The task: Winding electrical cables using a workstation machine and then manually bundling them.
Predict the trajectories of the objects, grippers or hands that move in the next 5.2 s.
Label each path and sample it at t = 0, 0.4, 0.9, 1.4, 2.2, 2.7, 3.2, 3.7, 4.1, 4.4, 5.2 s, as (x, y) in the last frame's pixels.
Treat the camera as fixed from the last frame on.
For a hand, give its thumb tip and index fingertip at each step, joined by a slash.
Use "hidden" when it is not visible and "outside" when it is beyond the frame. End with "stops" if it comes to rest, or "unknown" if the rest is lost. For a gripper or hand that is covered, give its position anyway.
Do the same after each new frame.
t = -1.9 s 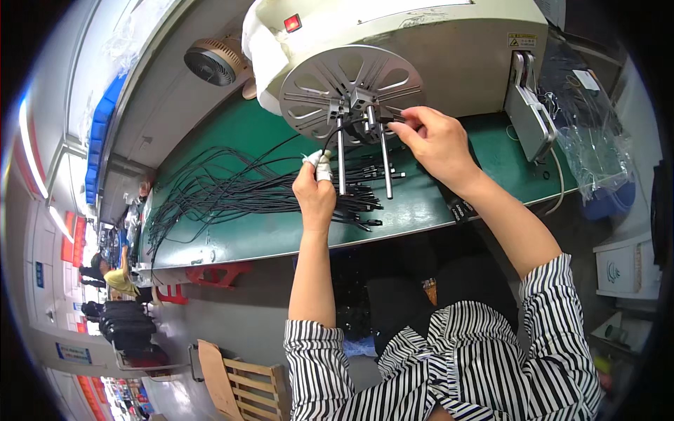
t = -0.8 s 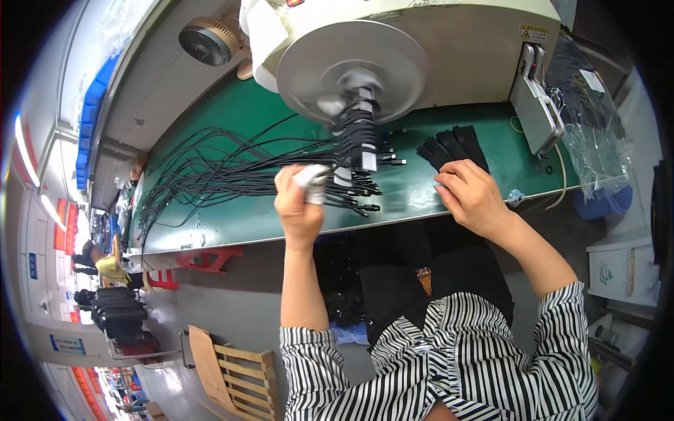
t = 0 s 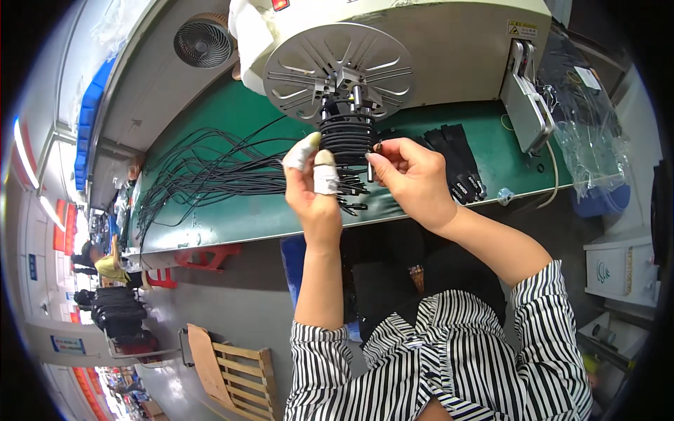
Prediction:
black USB cable: (347, 135) (348, 138) (341, 147) (347, 135) (427, 311) (410, 284) (395, 260) (432, 330) (407, 332) (405, 338) (434, 291)
black velcro strap: hidden hidden hidden hidden hidden hidden hidden hidden (424, 331) (434, 345) hidden
left hand: (331, 155)/(311, 137) (338, 171)/(329, 144) (373, 136)/(360, 121) (374, 136)/(370, 114) (447, 333)/(456, 302) (442, 312)/(448, 311) (406, 275)/(404, 275) (430, 339)/(436, 322) (431, 350)/(429, 338) (423, 353)/(420, 345) (428, 305)/(414, 303)
right hand: (371, 160)/(375, 153) (396, 165)/(398, 165) (334, 130)/(341, 115) (389, 136)/(376, 126) (409, 317)/(423, 303) (397, 313)/(410, 299) (419, 293)/(416, 282) (424, 312)/(428, 305) (431, 331)/(444, 325) (447, 349)/(468, 350) (435, 304)/(431, 279)

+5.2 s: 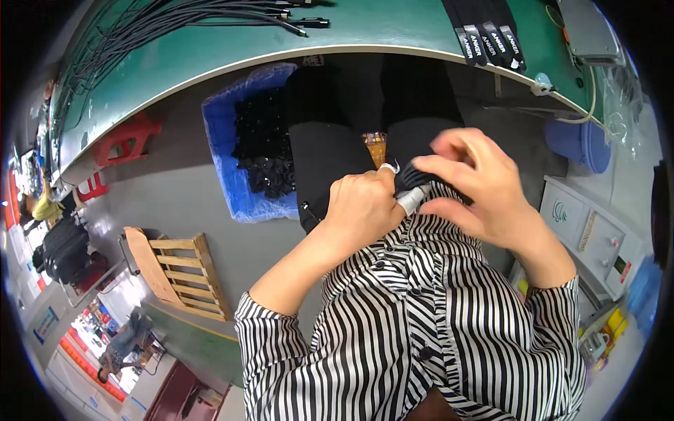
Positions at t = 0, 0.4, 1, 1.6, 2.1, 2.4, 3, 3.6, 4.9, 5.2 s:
black USB cable: (411, 178) (421, 188) (397, 181) hidden hidden hidden hidden hidden hidden hidden
black USB cable: hidden hidden hidden hidden hidden hidden hidden (195, 7) (211, 21) (170, 9)
black velcro strap: hidden hidden hidden hidden hidden hidden hidden (445, 26) (403, 32) hidden
left hand: (400, 197)/(381, 191) (394, 200)/(389, 188) (419, 196)/(406, 181) (265, 177)/(281, 175) (440, 26)/(478, 1) (440, 31)/(473, 11) (301, 29)/(318, 7) (372, 26)/(350, 4) (376, 49)/(370, 14) (350, 38)/(364, 10)
right hand: (428, 206)/(429, 165) (404, 206)/(411, 197) (400, 150)/(393, 147) (462, 110)/(466, 94) outside outside (633, 121)/(622, 94) (468, 1)/outside (411, 36)/(395, 24) (401, 47)/(428, 11)

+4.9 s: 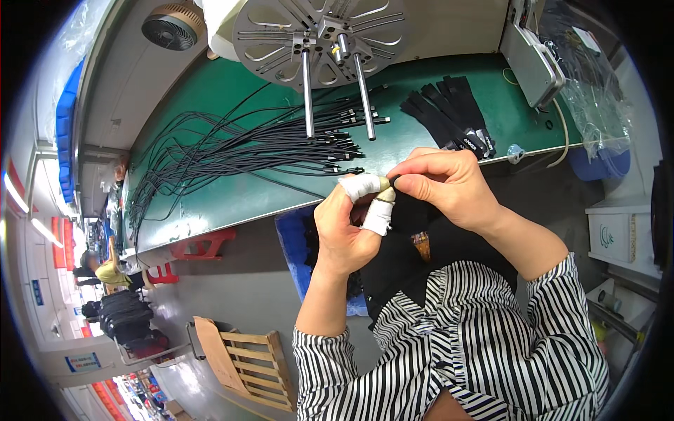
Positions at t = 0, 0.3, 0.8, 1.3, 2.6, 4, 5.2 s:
black USB cable: (300, 189) (283, 188) (335, 67) (304, 84) (331, 88) (329, 93) hidden
left hand: (386, 193)/(377, 176) (370, 196)/(372, 181) (304, 84)/(301, 66) (289, 124)/(289, 115) (337, 119)/(337, 100) (352, 86)/(363, 74) (474, 325)/(486, 298)
right hand: (398, 185)/(391, 178) (388, 202)/(398, 175) (384, 67)/(392, 64) (414, 61)/(418, 61) (374, 134)/(373, 120) (365, 76)/(366, 73) (443, 324)/(462, 307)

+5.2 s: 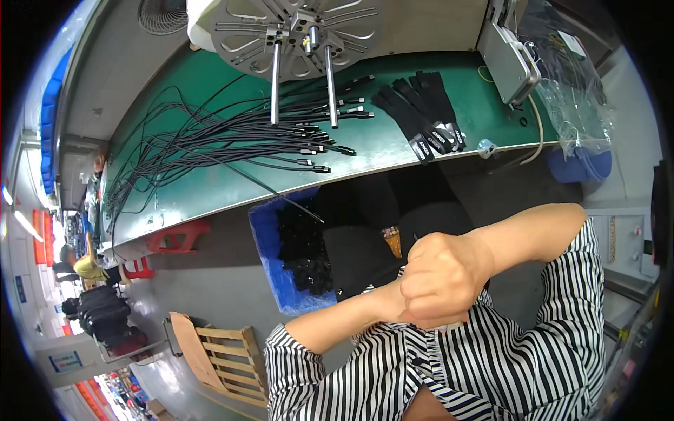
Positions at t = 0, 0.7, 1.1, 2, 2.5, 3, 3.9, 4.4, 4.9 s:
black USB cable: hidden (382, 200) (385, 228) (389, 286) (391, 290) (406, 237) (406, 225) (391, 251) hidden
left hand: (444, 317)/(455, 291) (392, 223)/(384, 218) (410, 245)/(401, 235) (422, 308)/(415, 289) (404, 307)/(403, 296) (401, 255)/(389, 247) (397, 243)/(385, 237) (403, 265)/(393, 255) (310, 264)/(294, 259)
right hand: (408, 313)/(426, 297) (410, 234)/(403, 222) (399, 250)/(401, 248) (411, 283)/(417, 275) (430, 306)/(450, 303) (402, 259)/(414, 262) (394, 237)/(405, 254) (379, 249)/(389, 236) (393, 102)/(388, 85)

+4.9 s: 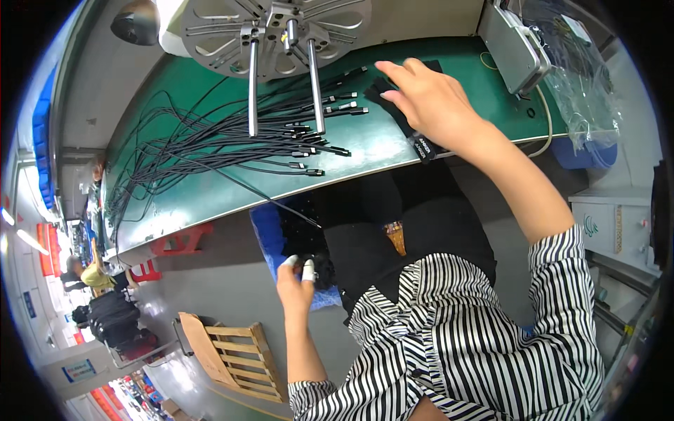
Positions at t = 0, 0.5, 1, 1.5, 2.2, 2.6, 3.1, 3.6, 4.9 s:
black USB cable: (263, 196) (263, 196) (263, 196) (263, 196) (269, 197) (262, 199) (294, 66) (272, 62) (292, 80)
black velcro strap: hidden hidden (426, 111) (513, 228) (390, 185) (369, 192) hidden hidden hidden
left hand: (312, 263)/(295, 258) (360, 164)/(351, 130) (392, 94)/(405, 82) (356, 188)/(363, 161) (361, 207)/(358, 193) (361, 205)/(356, 178) (252, 92)/(253, 64) (264, 119)/(260, 112) (288, 136)/(289, 102)
right hand: (392, 93)/(387, 74) (411, 109)/(407, 101) (439, 117)/(438, 110) (551, 202)/(538, 125) (396, 181)/(392, 170) (375, 199)/(377, 182) (344, 61)/(364, 60) (374, 56)/(383, 58) (345, 130)/(322, 101)

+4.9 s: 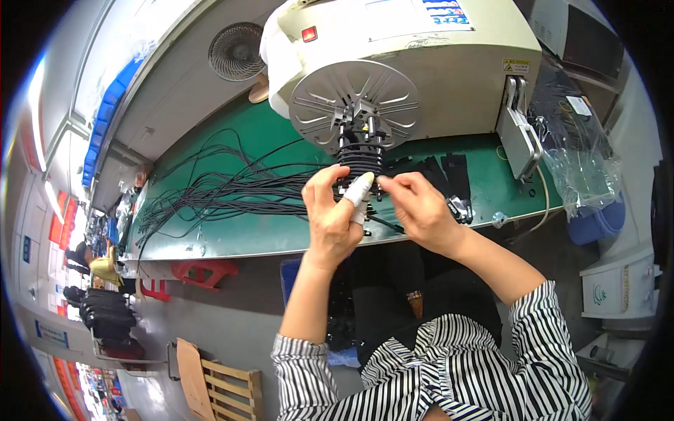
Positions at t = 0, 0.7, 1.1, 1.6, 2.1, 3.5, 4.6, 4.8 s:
black USB cable: (361, 160) (363, 166) (351, 205) (426, 306) hidden (384, 289) (421, 271) (426, 268)
left hand: (356, 200)/(364, 177) (379, 169)/(388, 156) (376, 198)/(382, 189) (448, 329)/(453, 299) (457, 341)/(458, 323) (390, 307)/(398, 303) (423, 277)/(414, 273) (415, 273)/(405, 278)
right hand: (396, 203)/(386, 180) (388, 140)/(387, 134) (402, 226)/(395, 212) (408, 317)/(422, 297) (414, 333)/(428, 315) (431, 309)/(452, 302) (421, 282)/(423, 271) (419, 277)/(420, 269)

